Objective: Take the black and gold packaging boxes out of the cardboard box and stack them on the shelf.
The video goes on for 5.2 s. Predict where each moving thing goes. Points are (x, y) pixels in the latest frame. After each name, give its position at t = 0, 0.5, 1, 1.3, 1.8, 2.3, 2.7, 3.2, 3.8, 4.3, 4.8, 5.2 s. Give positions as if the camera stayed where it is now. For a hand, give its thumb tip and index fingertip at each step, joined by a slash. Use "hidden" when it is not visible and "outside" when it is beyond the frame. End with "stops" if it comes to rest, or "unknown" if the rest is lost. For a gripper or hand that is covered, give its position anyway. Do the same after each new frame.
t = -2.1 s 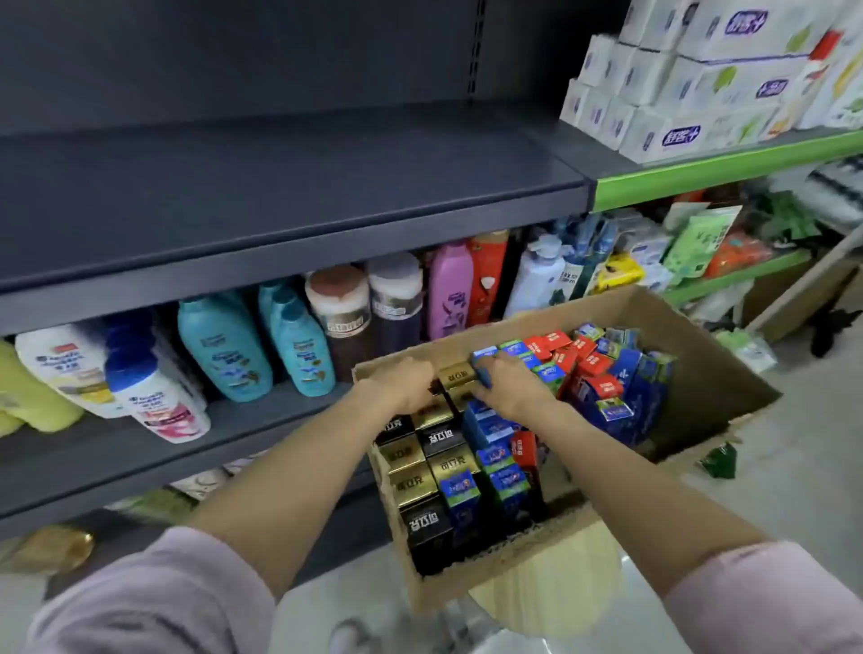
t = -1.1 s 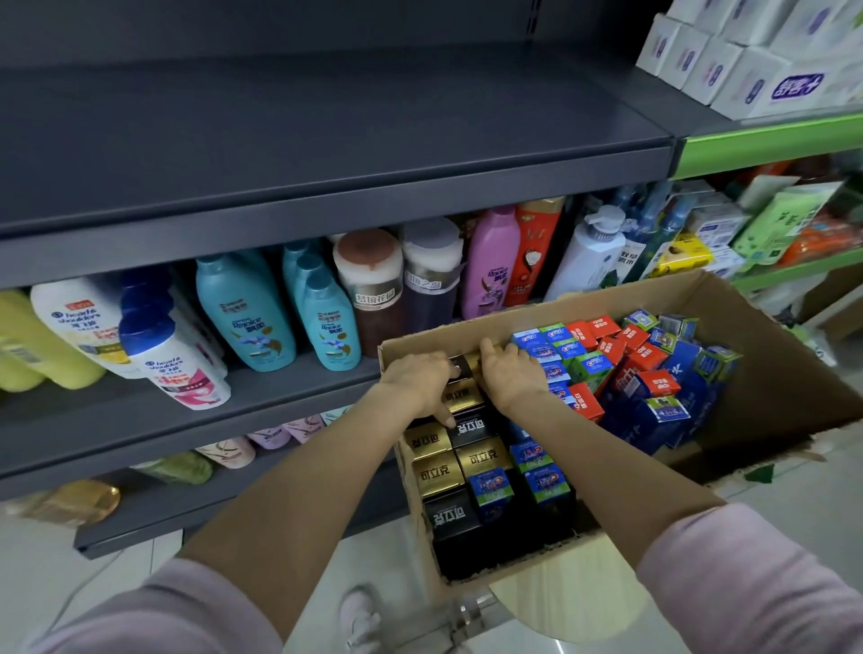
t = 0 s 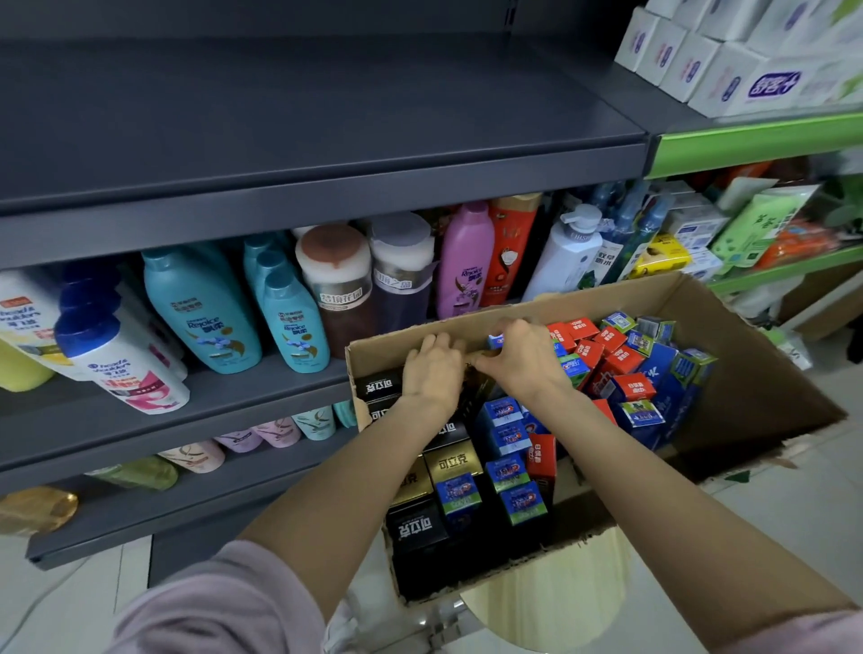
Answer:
gold toothpaste box: (462, 375) (476, 353) (460, 311) (442, 267) outside outside outside (302, 14) (310, 39) (337, 32) (398, 18) (411, 45)
gold toothpaste box: (476, 391) (490, 380) (500, 334) (515, 286) (423, 96) (374, 21) outside (440, 6) outside outside outside outside
left hand: (453, 370)/(456, 342) (477, 369)/(459, 335) (489, 248)/(470, 224) (537, 95)/(513, 80) outside outside outside outside (409, 10)/outside (427, 9)/outside outside (382, 9)/(347, 20)
right hand: (474, 354)/(493, 346) (487, 355)/(496, 346) (525, 230)/(521, 240) (610, 92)/(611, 163) outside/(521, 7) outside outside outside (448, 22)/outside outside outside outside

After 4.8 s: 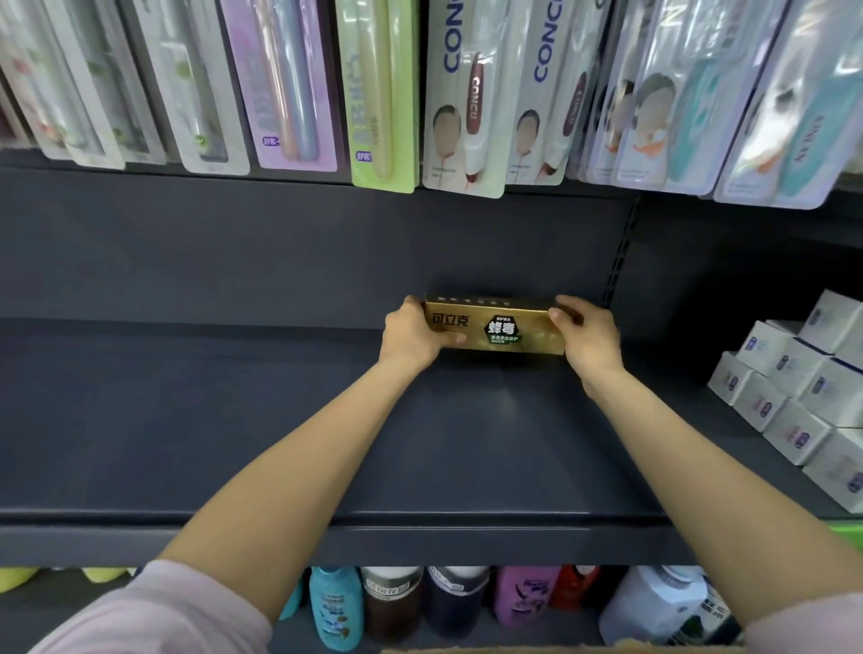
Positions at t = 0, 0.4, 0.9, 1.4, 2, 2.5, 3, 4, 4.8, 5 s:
gold toothpaste box: (495, 326) (504, 339) (498, 339) (516, 340) (510, 334) stops
gold toothpaste box: outside outside outside outside outside outside outside outside outside (512, 643)
left hand: (469, 336)/(431, 315) (480, 334)/(451, 333) (482, 335)/(471, 298) (484, 338)/(477, 316) outside outside outside outside (439, 647)/(428, 596) (446, 616)/(455, 616)
right hand: (554, 307)/(558, 295) (541, 328)/(556, 304) (521, 339)/(529, 301) (534, 346)/(521, 323) outside outside outside outside (477, 651)/(483, 592) (534, 567)/(524, 543)

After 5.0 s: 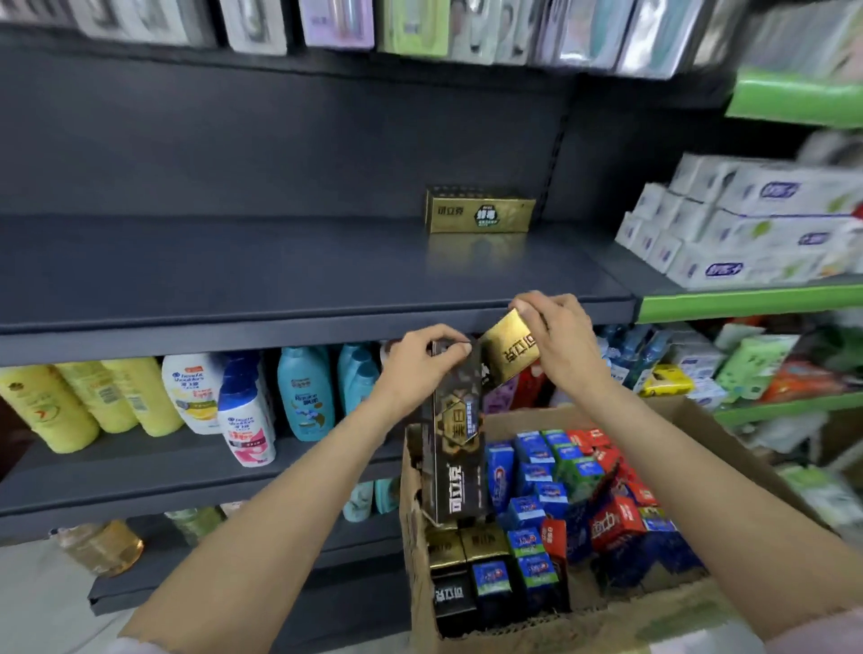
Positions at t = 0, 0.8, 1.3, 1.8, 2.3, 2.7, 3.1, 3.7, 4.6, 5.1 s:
black toothpaste box: (456, 432) (501, 329) (487, 286) (466, 255) (452, 241) (465, 214) (467, 174) (479, 160) (475, 170) (486, 172)
gold toothpaste box: (507, 348) (589, 225) (525, 204) (514, 210) (484, 216) (491, 218) stops
left hand: (467, 342)/(472, 342) (567, 216)/(535, 184) (533, 170)/(516, 177) (440, 150)/(431, 185) (404, 152)/(399, 182) (391, 143)/(405, 179) (457, 153)/(431, 171) (474, 146)/(475, 116) (447, 158)/(456, 132) (497, 231)/(495, 231)
right hand: (518, 305)/(509, 305) (592, 207)/(616, 182) (535, 199)/(525, 196) (508, 196)/(497, 171) (481, 207)/(469, 189) (458, 190)/(449, 182) (472, 157)/(469, 138) (491, 162)/(487, 121) (493, 168)/(494, 137) (520, 226)/(504, 230)

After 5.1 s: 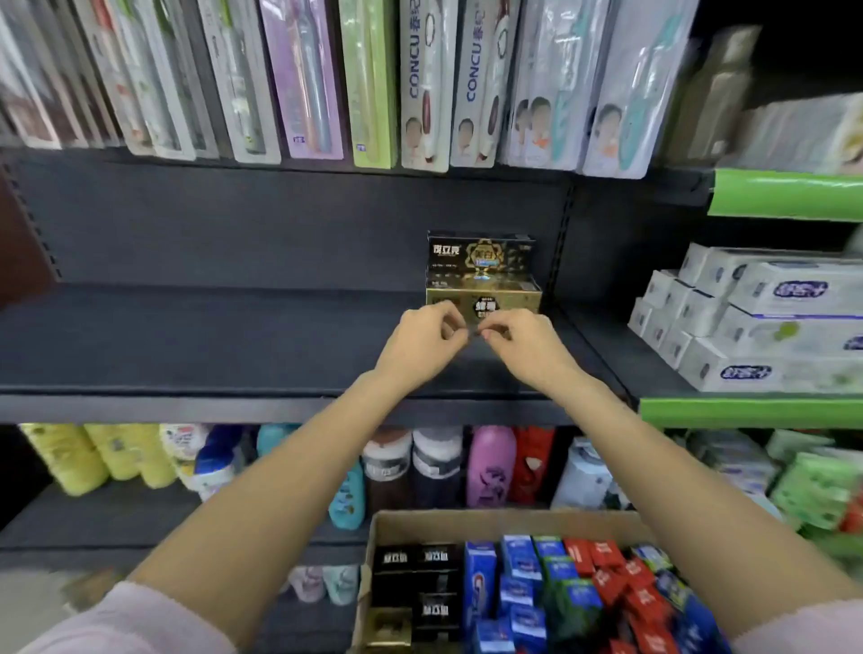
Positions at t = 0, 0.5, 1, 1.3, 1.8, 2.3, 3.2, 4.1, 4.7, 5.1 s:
black toothpaste box: (395, 560) (395, 560) (394, 579) (395, 567) (391, 528) (402, 519) (400, 387) (435, 310) (463, 274) (483, 273)
black toothpaste box: (437, 557) (437, 557) (434, 575) (440, 566) (443, 529) (489, 476) (485, 315) (476, 262) (482, 248) (482, 248)
left hand: (462, 334)/(463, 333) (419, 515)/(424, 510) (397, 595)/(406, 556) (406, 580)/(408, 551) (419, 451)/(406, 441) (452, 403)/(442, 424) (457, 283)/(444, 309) (387, 214)/(393, 242) (460, 264)/(456, 251) (468, 258)/(476, 218)
right hand: (488, 329)/(474, 331) (456, 535)/(445, 539) (446, 590)/(442, 560) (433, 584)/(440, 541) (438, 459)/(451, 447) (487, 367)/(476, 381) (469, 292)/(465, 275) (447, 243)/(449, 231) (471, 262)/(518, 196) (497, 264)/(492, 224)

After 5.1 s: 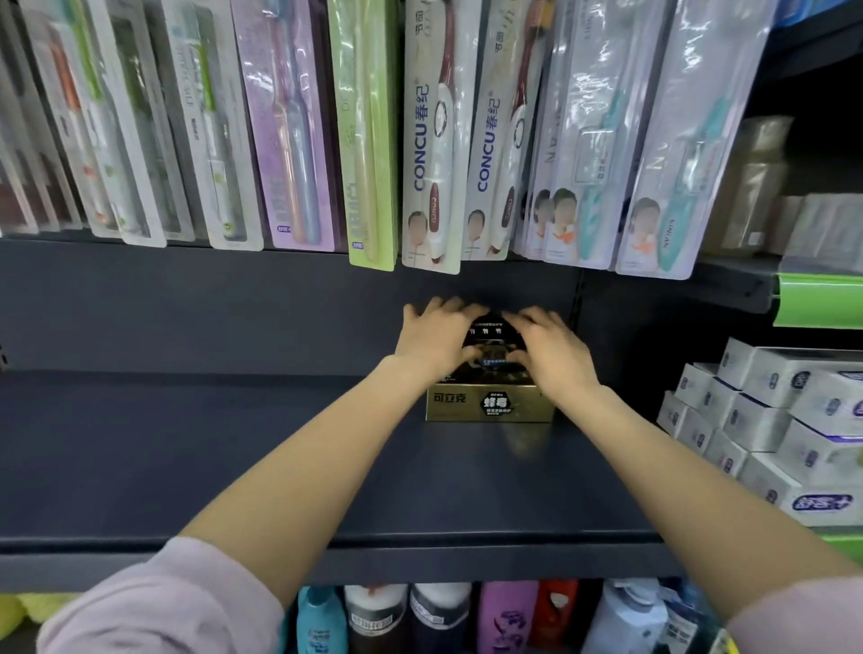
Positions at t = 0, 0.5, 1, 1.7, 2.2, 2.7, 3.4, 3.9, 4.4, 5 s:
gold toothpaste box: outside outside outside outside outside outside (397, 518) (394, 423) (415, 430) (478, 426)
black toothpaste box: outside outside outside outside outside outside (569, 478) (567, 401) (554, 407) (560, 408)
left hand: (477, 346)/(486, 300) (473, 362)/(476, 328) (465, 529)/(459, 530) outside outside (438, 608)/(428, 581) (496, 430)/(441, 417) (478, 436)/(457, 363) (407, 443)/(409, 390) (478, 418)/(471, 378)
right hand: (510, 351)/(503, 305) (501, 372)/(503, 330) (491, 565)/(481, 555) outside outside (511, 605)/(524, 596) (491, 416)/(516, 359) (484, 378)/(496, 338) (471, 386)/(479, 340) (478, 389)/(487, 345)

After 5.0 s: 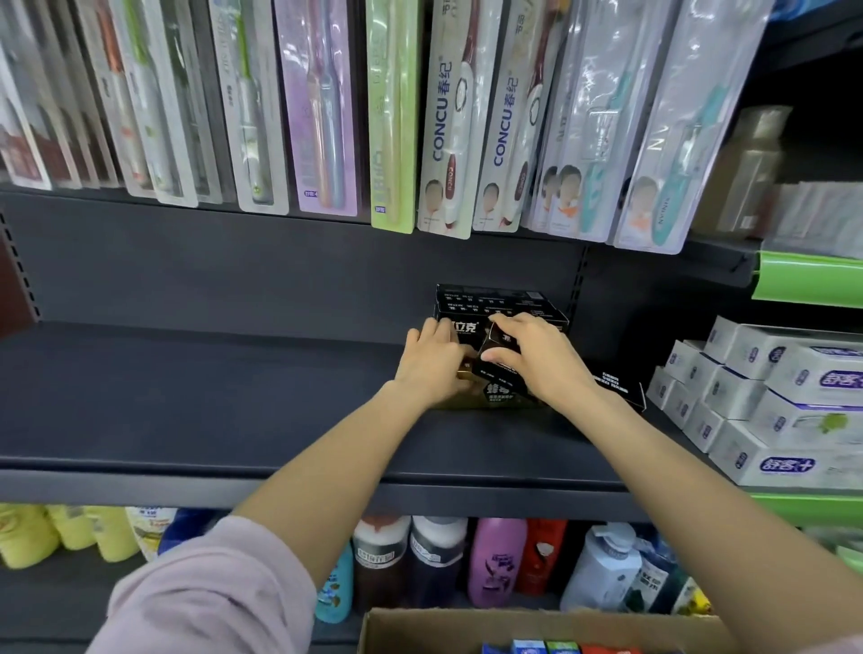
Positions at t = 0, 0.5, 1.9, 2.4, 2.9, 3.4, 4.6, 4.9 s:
black toothpaste box: (556, 371) (504, 344) (506, 334) stops
gold toothpaste box: outside outside outside outside outside (420, 618) (415, 414) (483, 394)
gold toothpaste box: outside outside outside outside outside outside (485, 413) (531, 417)
left hand: (480, 380)/(474, 344) (439, 377)/(417, 334) outside outside outside/(413, 646) (429, 469)/(410, 453) (519, 395)/(490, 350) (542, 391)/(497, 335)
right hand: (482, 351)/(491, 312) (438, 335)/(423, 301) outside outside outside (495, 517)/(505, 494) (482, 426)/(478, 364) (524, 386)/(526, 353)

